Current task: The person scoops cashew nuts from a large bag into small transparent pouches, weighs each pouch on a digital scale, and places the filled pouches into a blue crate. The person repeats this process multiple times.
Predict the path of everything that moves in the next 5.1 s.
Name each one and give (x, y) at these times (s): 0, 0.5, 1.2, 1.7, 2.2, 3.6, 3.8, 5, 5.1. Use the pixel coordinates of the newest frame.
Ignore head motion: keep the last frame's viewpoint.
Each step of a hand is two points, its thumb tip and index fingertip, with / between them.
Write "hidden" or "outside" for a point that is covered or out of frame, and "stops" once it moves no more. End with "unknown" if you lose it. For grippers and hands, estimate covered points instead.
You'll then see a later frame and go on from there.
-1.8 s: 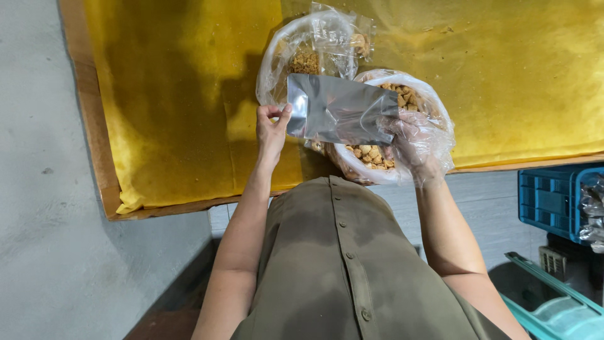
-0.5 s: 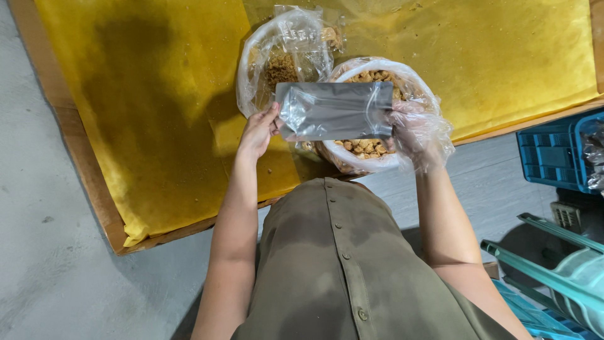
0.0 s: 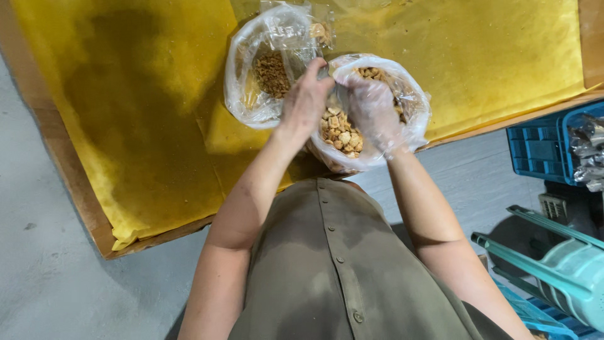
small clear pouch with silver backing: (338, 94) (302, 90) (321, 90) (359, 111) (390, 117) (382, 117) (378, 113) (278, 126) (278, 126)
left hand: (324, 88)/(326, 80) (280, 101)/(296, 71) (299, 99)/(318, 69) (357, 125)/(363, 98) (384, 135)/(382, 97) (373, 129)/(378, 99) (368, 125)/(375, 98) (278, 150)/(271, 116) (278, 150)/(271, 115)
right hand: (338, 91)/(337, 84) (316, 136)/(325, 104) (338, 138)/(335, 118) (418, 100)/(428, 82) (446, 109)/(452, 88) (430, 84)/(427, 76) (435, 86)/(435, 78) (321, 127)/(324, 91) (324, 126)/(325, 93)

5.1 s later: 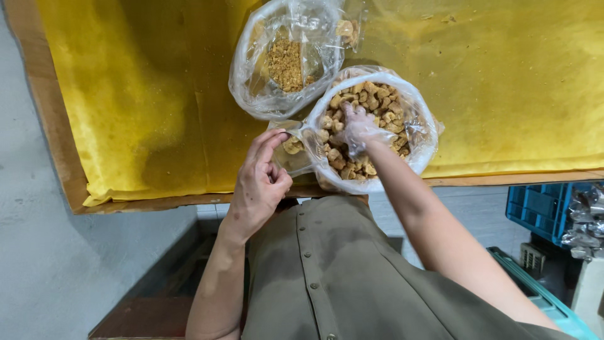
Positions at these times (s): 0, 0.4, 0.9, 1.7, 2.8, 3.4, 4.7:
small clear pouch with silver backing: (293, 150) (295, 159) (319, 140) (384, 131) (351, 141) (353, 151) (363, 143)
left hand: (285, 175)/(288, 136) (285, 180)/(287, 139) (307, 162)/(314, 120) (370, 150)/(372, 112) (337, 151)/(352, 120) (336, 166)/(355, 139) (349, 150)/(366, 124)
right hand: (336, 139)/(346, 103) (341, 140)/(339, 109) (353, 133)/(348, 115) (405, 130)/(416, 111) (368, 146)/(381, 129) (354, 167)/(356, 155) (407, 141)/(429, 120)

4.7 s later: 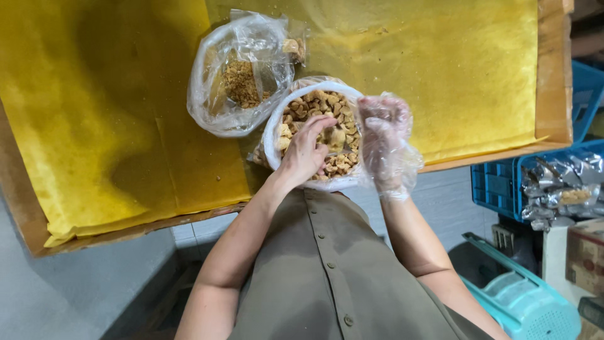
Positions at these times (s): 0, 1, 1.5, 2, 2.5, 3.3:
small clear pouch with silver backing: (332, 138) (309, 129) (299, 143) (317, 139) (329, 144) (390, 259)
left hand: (321, 146)/(332, 121) (299, 138)/(310, 115) (286, 148)/(295, 129) (302, 147)/(316, 126) (316, 143)/(337, 129) (382, 253)/(402, 256)
right hand: (369, 124)/(383, 103) (362, 153)/(359, 144) (334, 163)/(333, 153) (346, 147)/(349, 131) (363, 145)/(365, 132) (384, 286)/(397, 284)

